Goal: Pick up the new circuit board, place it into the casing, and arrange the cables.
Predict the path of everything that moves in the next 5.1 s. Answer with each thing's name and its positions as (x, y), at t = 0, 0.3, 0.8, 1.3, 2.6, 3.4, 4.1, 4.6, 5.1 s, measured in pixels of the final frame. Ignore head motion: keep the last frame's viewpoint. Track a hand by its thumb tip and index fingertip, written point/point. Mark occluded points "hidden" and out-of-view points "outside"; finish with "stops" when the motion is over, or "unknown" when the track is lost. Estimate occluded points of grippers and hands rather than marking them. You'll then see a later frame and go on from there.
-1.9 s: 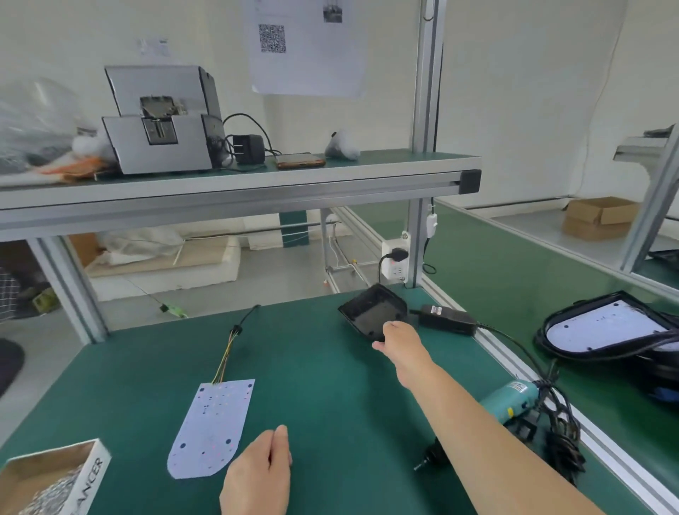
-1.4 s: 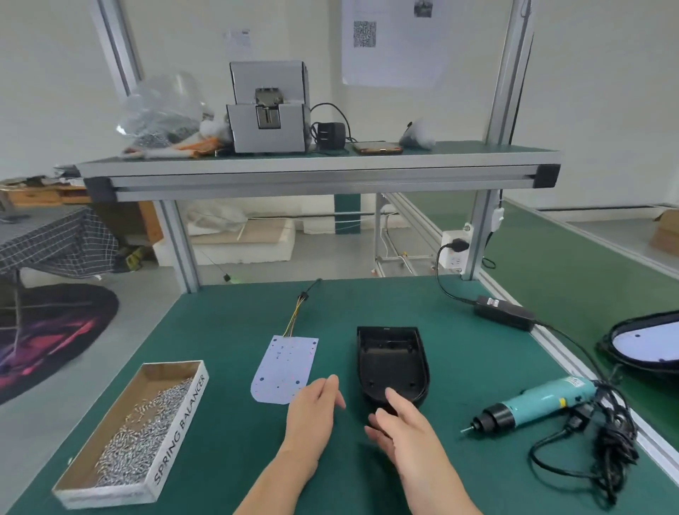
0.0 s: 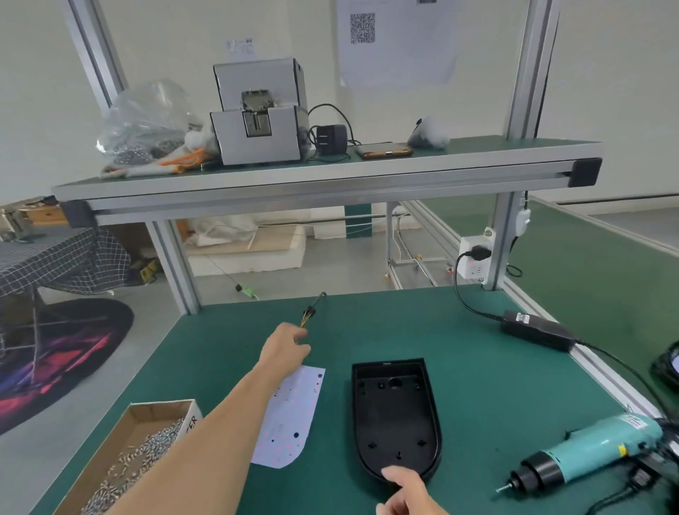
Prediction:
black plastic casing: (396, 418) (386, 427) (348, 478) (348, 478) (370, 439) (357, 406) (364, 408) (362, 399) (342, 338)
white LED circuit board with cable: (289, 416) (282, 398) outside (210, 402) outside (264, 503) (285, 482) (285, 484) (355, 437)
left hand: (302, 349)/(311, 341) (276, 328)/(301, 287) (182, 350)/(226, 324) (190, 315)/(189, 309) (324, 379)/(313, 393) (314, 333)/(293, 359) (319, 324)/(318, 350) (305, 320)/(328, 282) (357, 343)/(355, 319)
right hand: (447, 475)/(453, 458) (379, 510)/(369, 487) (387, 398)/(431, 341) (403, 353)/(395, 360) (360, 314)/(364, 323) (377, 390)/(356, 341) (286, 234)/(285, 230) (342, 386)/(369, 363) (387, 314)/(371, 307)

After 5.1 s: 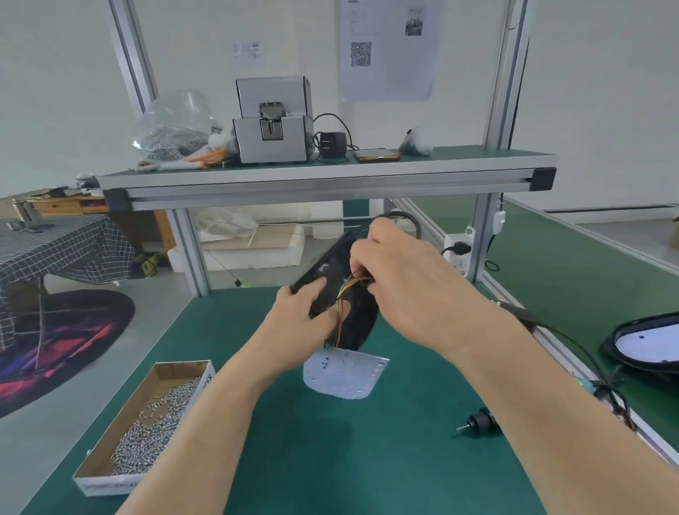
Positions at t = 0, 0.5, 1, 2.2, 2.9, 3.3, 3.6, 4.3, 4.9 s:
black plastic casing: (337, 292) (334, 286) (293, 301) (372, 273) (364, 329) (362, 340) (361, 338) (354, 350) (357, 354)
white LED circuit board with cable: (345, 373) (385, 414) (416, 405) (398, 398) (398, 409) (405, 405) (403, 408) stops
left hand: (348, 301)/(348, 285) (312, 287)/(300, 255) (267, 295)/(262, 293) (354, 241)/(360, 216) (346, 296)/(355, 274) (349, 308)/(359, 286) (347, 305)/(355, 287) (341, 321)/(349, 304) (352, 324)/(359, 305)
right hand: (371, 274)/(359, 269) (401, 280)/(387, 274) (401, 243)/(389, 219) (397, 227)/(390, 210) (387, 279)/(381, 274) (380, 296)/(384, 292) (385, 301)/(377, 293) (373, 309)/(379, 302) (385, 305)/(386, 306)

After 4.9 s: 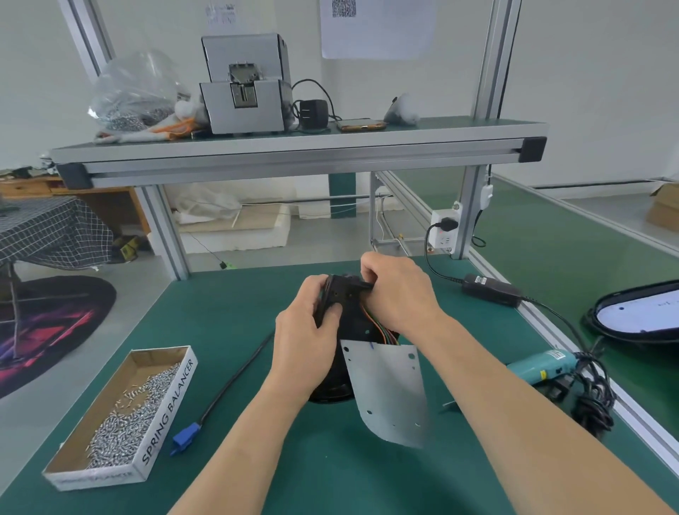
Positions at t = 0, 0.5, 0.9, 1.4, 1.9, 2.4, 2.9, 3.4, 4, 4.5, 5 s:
black plastic casing: (342, 336) (344, 316) (326, 344) (339, 358) (340, 368) (341, 374) (339, 371) (342, 375) (322, 370) (292, 389) (292, 418)
white LED circuit board with cable: (387, 391) (372, 411) (364, 385) (338, 357) (340, 367) (342, 374) (339, 369) (341, 372) (322, 372) hidden hidden
left hand: (335, 304)/(342, 285) (315, 304)/(312, 290) (306, 313)/(302, 275) (297, 280)/(311, 287) (314, 292)/(321, 300) (331, 318)/(315, 303) (337, 314)/(318, 298) (336, 313)/(319, 301) (308, 330)/(334, 317) (240, 350)/(285, 336) (335, 322)/(316, 341)
right hand: (371, 283)/(372, 285) (356, 367)/(354, 355) (374, 345)/(380, 321) (358, 323)/(360, 298) (355, 342)/(334, 305) (365, 321)/(351, 319) (367, 313)/(362, 304) (370, 300)/(366, 315) (379, 325)/(357, 298) (357, 333)/(352, 342) (330, 315)/(345, 327)

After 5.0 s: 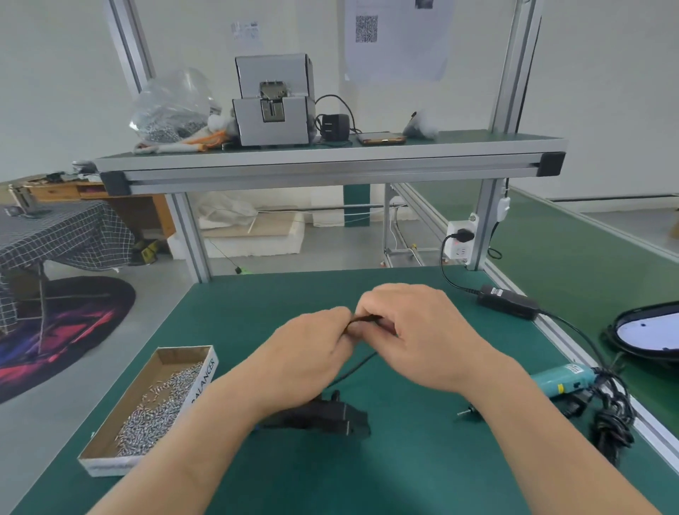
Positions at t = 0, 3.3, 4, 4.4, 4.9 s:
black plastic casing: (314, 416) (339, 371) (345, 362) (357, 359) (324, 324)
white LED circuit board with cable: hidden (328, 390) (345, 363) (355, 360) (325, 327)
left hand: (356, 326)/(337, 343) (331, 330)/(341, 342) (352, 312)/(322, 298) (361, 311)/(329, 297) (305, 282)/(278, 285)
right hand: (353, 319)/(366, 331) (355, 318)/(341, 312) (371, 290)/(351, 309) (365, 307)/(359, 297) (294, 464)/(278, 439)

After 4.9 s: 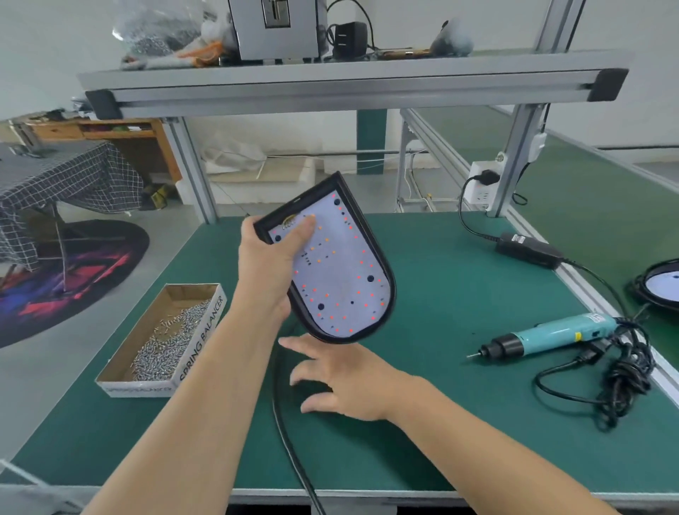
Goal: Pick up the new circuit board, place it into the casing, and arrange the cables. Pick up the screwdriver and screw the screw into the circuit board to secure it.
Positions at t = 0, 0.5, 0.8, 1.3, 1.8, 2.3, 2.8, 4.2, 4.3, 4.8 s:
black plastic casing: (332, 262) (346, 272) (340, 319) (339, 350) (349, 343) stops
white LED circuit board with cable: (333, 265) (347, 275) (341, 322) (339, 352) (348, 345) stops
teal electric screwdriver: (551, 336) (551, 336) (551, 336) (551, 336) (551, 336) (551, 336) (551, 336) (547, 335) (548, 334) (526, 295)
left hand: (313, 216)/(283, 219) (328, 224)/(303, 224) (324, 276)/(303, 277) (336, 306)/(316, 301) (251, 274)/(253, 272) (184, 335)/(195, 339) (190, 322)/(181, 333) (360, 311)/(362, 308) stops
right hand: (301, 394)/(285, 372) (364, 324)/(365, 317) (346, 328)/(330, 317) (373, 313)/(386, 300) (372, 324)/(381, 307) (372, 325)/(381, 306) (372, 325)/(381, 307) (530, 323)/(578, 333) (516, 318)/(578, 319) (515, 265)/(509, 268)

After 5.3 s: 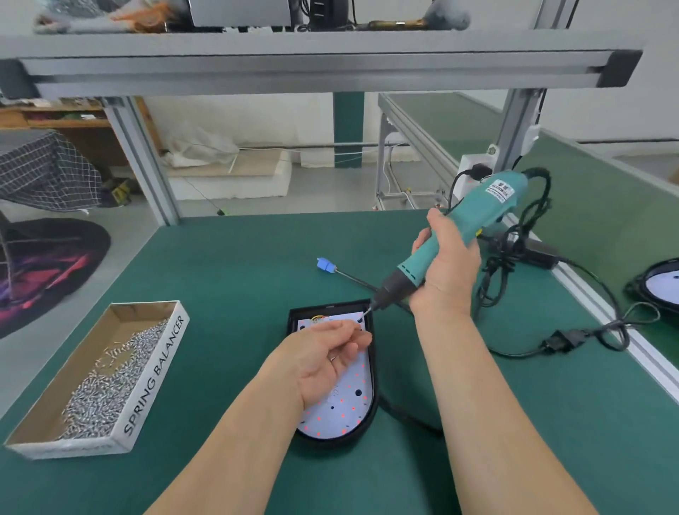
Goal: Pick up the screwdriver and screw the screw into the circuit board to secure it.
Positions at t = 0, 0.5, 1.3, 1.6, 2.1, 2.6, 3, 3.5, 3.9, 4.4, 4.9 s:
teal electric screwdriver: (453, 237) (444, 236) (424, 235) (430, 235) (430, 234) (424, 230) (424, 232) (470, 227) (497, 229) (434, 226) (418, 229)
small silver screw: (359, 320) (345, 322) (336, 326) (334, 326) (335, 323) (334, 323) (335, 324) (347, 305) (370, 301) (367, 324) (365, 327)
left hand: (352, 333)/(360, 331) (345, 326)/(351, 331) (338, 322)/(355, 327) (336, 321)/(348, 326) (336, 321)/(349, 326) (336, 319)/(345, 323) (335, 321)/(352, 325) (329, 316)/(339, 312) (358, 325)/(352, 324) (361, 323)/(364, 303) (358, 323)/(364, 314)
right hand: (427, 212)/(439, 222) (416, 217)/(427, 230) (391, 224)/(399, 230) (397, 221)/(405, 230) (395, 221)/(403, 230) (384, 222)/(389, 229) (389, 221)/(395, 232) (435, 209)/(444, 225) (465, 209)/(475, 221) (400, 222)/(407, 233) (386, 229)/(394, 241)

